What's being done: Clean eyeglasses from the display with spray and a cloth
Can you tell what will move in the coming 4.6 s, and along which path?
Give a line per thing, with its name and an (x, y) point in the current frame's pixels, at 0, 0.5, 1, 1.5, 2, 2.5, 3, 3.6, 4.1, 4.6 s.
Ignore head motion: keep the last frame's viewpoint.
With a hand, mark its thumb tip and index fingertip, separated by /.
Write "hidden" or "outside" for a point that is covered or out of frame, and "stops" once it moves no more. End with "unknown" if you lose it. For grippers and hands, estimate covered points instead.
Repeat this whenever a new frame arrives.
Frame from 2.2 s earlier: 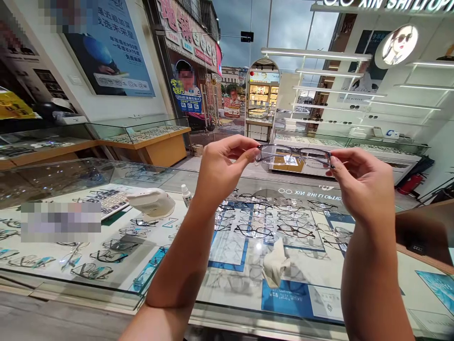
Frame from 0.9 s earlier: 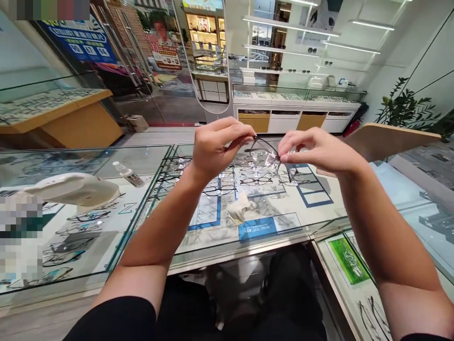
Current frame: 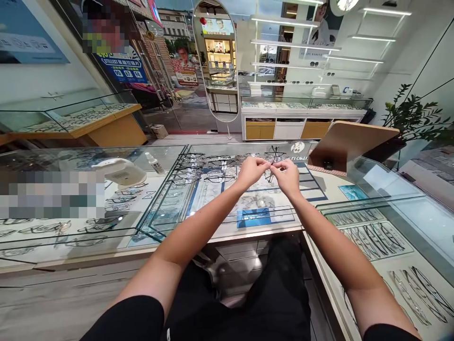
dark-framed eyeglasses: (274, 162) (282, 154) (284, 156) hidden hidden hidden hidden hidden hidden hidden
round thin-rimmed eyeglasses: hidden hidden hidden hidden (278, 155) (269, 138) (216, 145) (220, 154) stops
left hand: (270, 164)/(269, 169) (279, 155)/(278, 156) (277, 156)/(278, 158) (278, 155)/(277, 154) (275, 155)/(276, 156) (269, 136)/(267, 138) (214, 148)/(214, 151) (219, 155)/(220, 158) stops
right hand: (271, 166)/(272, 169) (278, 182)/(274, 180) (270, 187)/(268, 188) (269, 188)/(269, 188) (269, 188)/(268, 187) (270, 187)/(269, 186) (230, 152)/(230, 158) (222, 156)/(225, 161) stops

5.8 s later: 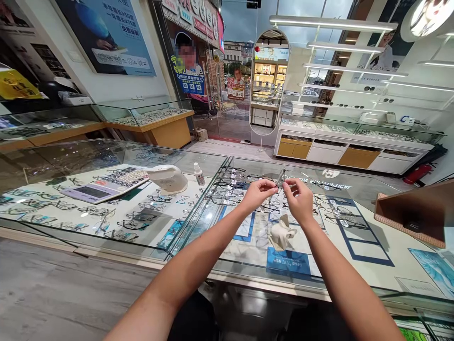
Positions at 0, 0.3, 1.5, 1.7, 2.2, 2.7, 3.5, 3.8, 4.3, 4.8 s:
small spray bottle: (199, 174) (199, 174) (199, 174) (199, 174) (199, 174) (199, 174) (198, 165) (236, 162) (259, 179) (257, 184)
left hand: (280, 190)/(275, 188) (280, 191)/(275, 189) (271, 179)/(265, 179) (278, 188)/(271, 186) (277, 185)/(275, 186) (209, 162)/(186, 164) (205, 159)/(198, 160) (239, 156)/(237, 155) (257, 167)/(262, 171) (249, 163)/(260, 184)
right hand: (284, 183)/(284, 185) (284, 184)/(284, 187) (281, 187)/(283, 179) (272, 192)/(272, 182) (274, 189)/(274, 184) (279, 187)/(277, 184) (279, 187)/(278, 183) (282, 185)/(280, 181) (282, 184)/(279, 182) (276, 188)/(273, 187)

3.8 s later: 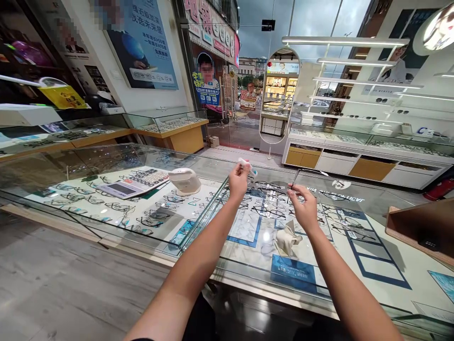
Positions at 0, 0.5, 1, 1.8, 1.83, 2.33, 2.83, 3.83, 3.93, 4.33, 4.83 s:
round thin-rimmed eyeglasses: (293, 184) (291, 184) (284, 189) (278, 192) (278, 192) (295, 184) (299, 182) (299, 184) (300, 184) (306, 182) (309, 180)
small spray bottle: (247, 168) (268, 184) (266, 188) (269, 187) (269, 187) (277, 192) (248, 186) (207, 178) (207, 177) (212, 179) (212, 179)
beige cleaning cloth: (287, 240) (287, 240) (287, 240) (287, 240) (287, 240) (287, 240) (287, 240) (287, 240) (287, 240) (287, 240) (290, 229)
left hand: (250, 162)/(248, 161) (267, 173)/(270, 177) (260, 169)/(268, 189) (273, 178)/(272, 189) (273, 178)/(272, 189) (283, 188)/(278, 197) unknown
right hand: (289, 191)/(287, 187) (289, 190)/(286, 188) (284, 193)/(280, 192) (279, 198)/(273, 199) (279, 198)/(273, 199) (293, 188)/(288, 185) (299, 186)/(294, 184) (299, 186)/(295, 184) (299, 186)/(295, 184) (305, 184)/(301, 181) (307, 182)/(303, 180)

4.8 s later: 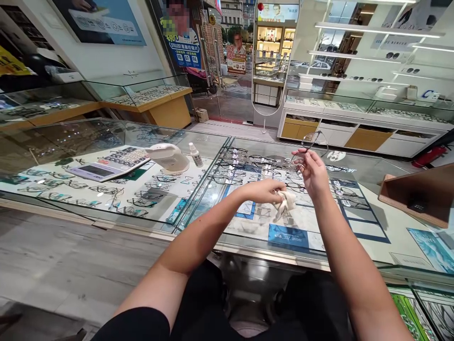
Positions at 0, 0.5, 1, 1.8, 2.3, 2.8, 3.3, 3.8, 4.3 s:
round thin-rimmed eyeglasses: (307, 152) (309, 151) (304, 154) (290, 163) (299, 159) (300, 158) (296, 160) (297, 159) (283, 166)
beige cleaning cloth: (285, 203) (274, 174) (268, 176) (273, 185) (279, 175) (281, 193) (277, 196) (268, 183) (267, 174)
left hand: (281, 201)/(280, 199) (274, 166)/(275, 164) (275, 165)/(276, 167) (284, 179)/(283, 177) (282, 170)/(279, 164) (290, 176)/(285, 176) (288, 176)/(281, 179) (279, 163)/(271, 168) (274, 154)/(262, 163)
right hand: (304, 154)/(300, 151) (306, 153)/(302, 151) (303, 155)/(297, 153) (288, 167)/(282, 165) (300, 164)/(292, 162) (305, 162)/(297, 161) (301, 165)/(292, 164) (298, 163)/(291, 163) (288, 171)/(280, 170)

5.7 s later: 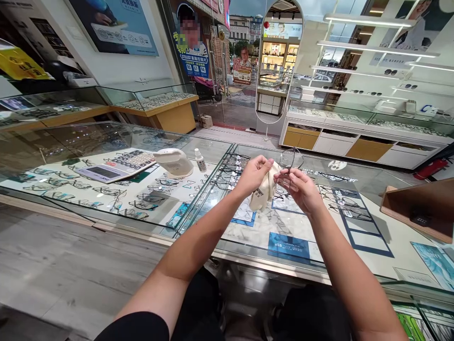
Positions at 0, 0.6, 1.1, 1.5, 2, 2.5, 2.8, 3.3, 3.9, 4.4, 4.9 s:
round thin-rimmed eyeglasses: (287, 171) (294, 169) (284, 174) (279, 176) (279, 177) (279, 175) (277, 177) (279, 175) (280, 174) (281, 174) (278, 178)
beige cleaning cloth: (265, 186) (264, 185) (274, 167) (274, 169) (274, 174) (280, 167) (283, 170) (281, 169) (279, 169) (280, 170) (284, 173)
left hand: (277, 158)/(268, 168) (274, 157)/(265, 166) (273, 155)/(266, 160) (275, 158)/(272, 166) (279, 161)/(270, 164) (282, 167)/(279, 168) (281, 165)/(279, 170) (283, 174)/(279, 168) (283, 174)/(279, 170) (280, 172)/(281, 167) (283, 170)/(280, 173)
right hand: (289, 174)/(283, 174) (293, 171)/(287, 170) (283, 176)/(276, 177) (278, 179)/(272, 181) (277, 182)/(270, 183) (279, 181)/(272, 183) (275, 184)/(268, 186) (280, 180)/(273, 183) (279, 181)/(274, 183) (282, 178)/(277, 181) (279, 181)/(274, 183)

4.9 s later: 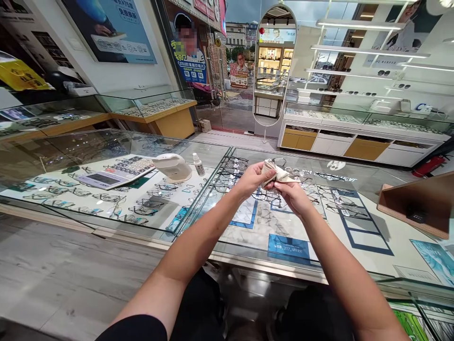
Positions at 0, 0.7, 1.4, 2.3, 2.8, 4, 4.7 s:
round thin-rimmed eyeglasses: (274, 179) (274, 180) (274, 181) (281, 175) (290, 166) (286, 169) (287, 169)
beige cleaning cloth: (279, 174) (278, 174) (275, 175) (270, 173) (281, 186) stops
left hand: (278, 171)/(276, 174) (277, 168)/(275, 173) (272, 163)/(272, 175) (265, 155)/(268, 163) (283, 175)/(288, 183) (284, 173)/(285, 174) (283, 172)/(287, 173)
right hand: (275, 182)/(270, 185) (274, 183)/(268, 186) (274, 183)/(269, 186) (284, 177)/(279, 179) (291, 170)/(286, 169) (285, 173)/(279, 173) (286, 172)/(283, 174)

